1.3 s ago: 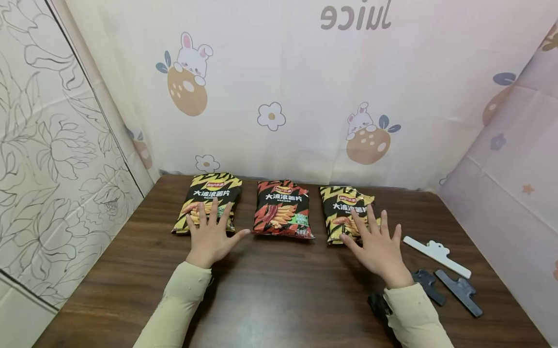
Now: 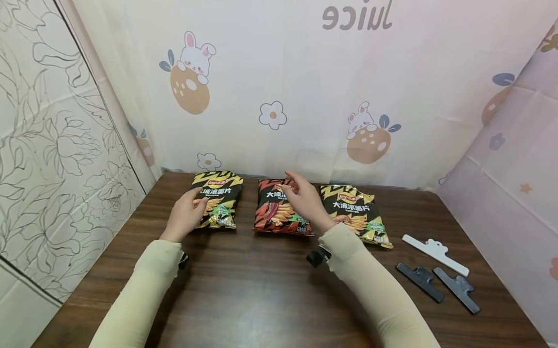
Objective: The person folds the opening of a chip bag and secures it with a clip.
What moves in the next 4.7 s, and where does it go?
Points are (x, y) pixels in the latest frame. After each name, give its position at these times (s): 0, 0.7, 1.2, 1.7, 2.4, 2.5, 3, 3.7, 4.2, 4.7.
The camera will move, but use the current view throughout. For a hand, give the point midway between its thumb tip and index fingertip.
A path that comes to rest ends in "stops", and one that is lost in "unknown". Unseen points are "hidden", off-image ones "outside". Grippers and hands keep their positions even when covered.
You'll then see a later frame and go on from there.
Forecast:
yellow and black chip bag: (214, 200) (212, 201) (211, 200) (211, 200) (212, 200) (212, 200) (210, 199) (212, 202) (213, 206) (216, 211)
left hand: (211, 191) (198, 189) (196, 194) (197, 196) (196, 196) (196, 196) (194, 195) (194, 198) (199, 201) (203, 205)
right hand: (291, 177) (252, 189) (239, 198) (237, 203) (238, 202) (239, 202) (242, 200) (244, 200) (246, 203) (250, 209)

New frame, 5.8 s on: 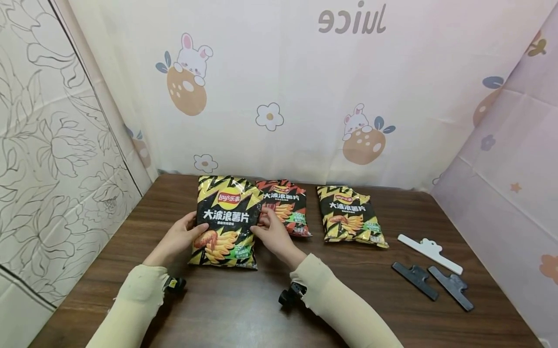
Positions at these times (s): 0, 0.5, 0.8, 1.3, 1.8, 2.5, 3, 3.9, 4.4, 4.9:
yellow and black chip bag: (225, 222) (234, 227) (243, 230) (255, 232) (267, 234) (282, 236) (290, 236) stops
left hand: (215, 217) (224, 223) (231, 226) (242, 229) (255, 230) (269, 230) (277, 232) stops
right hand: (263, 216) (273, 221) (279, 223) (293, 227) (307, 229) (322, 231) (331, 231) (339, 218) (335, 212) (335, 213)

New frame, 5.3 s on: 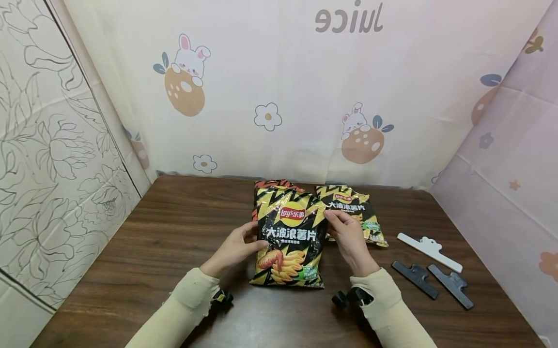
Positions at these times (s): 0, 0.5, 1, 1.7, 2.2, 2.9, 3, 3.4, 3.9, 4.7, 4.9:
left hand: (273, 233) (263, 203) (274, 177) (315, 186) (318, 199) (315, 198) stops

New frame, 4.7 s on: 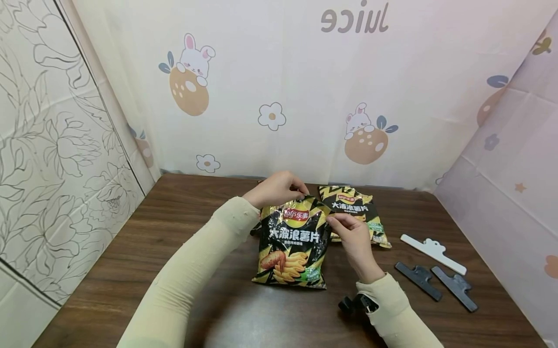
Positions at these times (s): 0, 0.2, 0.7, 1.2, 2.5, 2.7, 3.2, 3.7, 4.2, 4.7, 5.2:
right hand: (337, 217) (337, 217) (337, 217) (337, 217) (338, 214) (335, 216) (333, 217) (334, 218) (333, 219) (335, 219) (352, 218)

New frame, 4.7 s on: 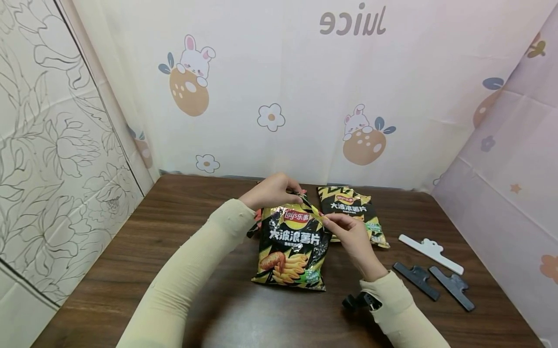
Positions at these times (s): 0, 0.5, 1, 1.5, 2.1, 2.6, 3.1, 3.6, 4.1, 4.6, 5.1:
black bag clip: (417, 279) (417, 279) (417, 279) (417, 279) (417, 279) (417, 279) (416, 278) (415, 277) (414, 274) (408, 261) (395, 238)
right hand: (333, 218) (350, 218) (383, 222) (417, 234) (425, 257) (424, 265) (424, 269) (424, 268) (424, 264) (423, 248) (412, 228)

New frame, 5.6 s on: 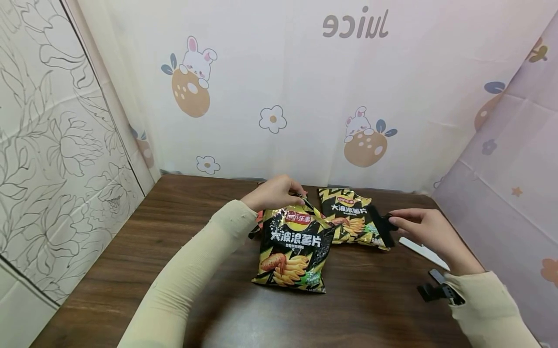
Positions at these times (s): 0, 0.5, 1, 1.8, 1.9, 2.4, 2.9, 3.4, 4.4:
black bag clip: (382, 225) (364, 210) (348, 203) (338, 206) (337, 206) (333, 208) (329, 210) (327, 212) (324, 214)
right hand: (399, 217) (383, 204) (365, 196) (352, 198) (352, 199) (349, 201) (344, 205) (341, 206) (337, 208)

